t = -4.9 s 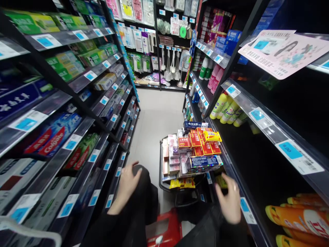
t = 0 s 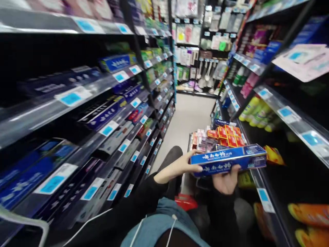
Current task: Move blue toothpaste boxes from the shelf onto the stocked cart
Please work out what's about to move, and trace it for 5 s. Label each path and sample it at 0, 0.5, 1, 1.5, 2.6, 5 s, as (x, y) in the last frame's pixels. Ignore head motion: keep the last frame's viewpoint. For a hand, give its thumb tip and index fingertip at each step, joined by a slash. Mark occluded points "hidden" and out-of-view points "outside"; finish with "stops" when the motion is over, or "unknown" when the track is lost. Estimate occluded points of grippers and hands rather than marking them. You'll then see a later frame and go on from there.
blue toothpaste box: (228, 160) (222, 173) (219, 168) (247, 135) (244, 131) hidden
left hand: (204, 175)/(205, 156) (195, 167)/(198, 153) (201, 158)/(206, 139) (178, 161)/(177, 156) (174, 166)/(169, 156) (122, 145)/(130, 135)

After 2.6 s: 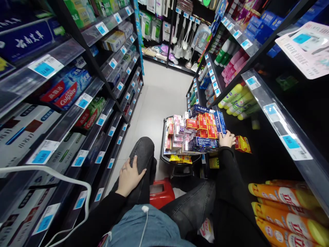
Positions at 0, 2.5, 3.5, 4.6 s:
blue toothpaste box: hidden hidden (204, 199) (180, 182)
right hand: (220, 133)/(227, 131) (184, 189)/(179, 163) (235, 235)/(244, 201) (198, 217)/(208, 191)

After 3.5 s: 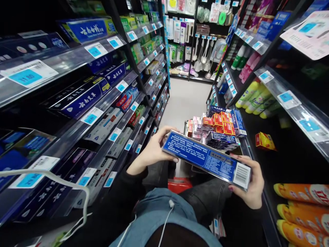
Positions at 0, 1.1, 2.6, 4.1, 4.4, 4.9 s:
blue toothpaste box: (207, 161) (192, 153) (229, 118) (230, 116) (229, 116) (230, 120)
left hand: (179, 163)/(178, 133) (183, 154)/(185, 139) (162, 152)/(155, 143) stops
right hand: (229, 183)/(239, 161) (204, 178)/(211, 157) (225, 125)/(232, 119) (229, 120)/(229, 118) (234, 119)/(233, 118) (257, 144)/(272, 143)

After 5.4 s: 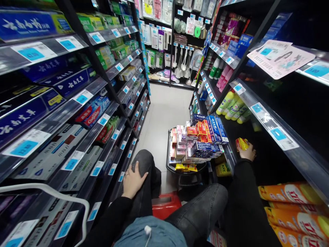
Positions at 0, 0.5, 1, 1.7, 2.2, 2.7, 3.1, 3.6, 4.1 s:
red soap box: (239, 144) (235, 145) (235, 146) (234, 144) (235, 144) (223, 147) (200, 145) (197, 144) (195, 130)
yellow soap packet: (244, 144) (241, 145) (241, 146) (241, 144) (242, 143) (240, 142) (234, 151) (243, 171) (235, 173)
left hand: (145, 171)/(137, 162) (145, 172)/(137, 162) (156, 161)/(151, 151) (200, 133)/(198, 122) (201, 129)/(200, 118) (218, 144)/(218, 141) (202, 143)/(200, 139) (202, 137)/(209, 140) (202, 129)/(198, 131)
right hand: (238, 147)/(249, 143) (236, 147)/(247, 144) (234, 148)/(247, 145) (234, 147)/(246, 145) (234, 147)/(246, 145) (225, 152)/(237, 146) (226, 161)/(221, 155) (238, 178)/(236, 174) (226, 181)/(223, 179)

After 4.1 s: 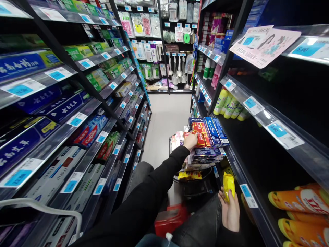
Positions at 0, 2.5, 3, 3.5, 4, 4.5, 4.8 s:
blue toothpaste box: hidden hidden hidden (130, 229) (192, 202) (164, 201) (170, 195)
yellow soap packet: (229, 185) hidden hidden (253, 163) stops

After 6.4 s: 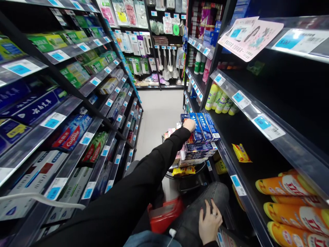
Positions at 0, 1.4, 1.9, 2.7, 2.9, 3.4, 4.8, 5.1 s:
blue toothpaste box: hidden hidden hidden (155, 213) (184, 222) (180, 213) (203, 146) (204, 146)

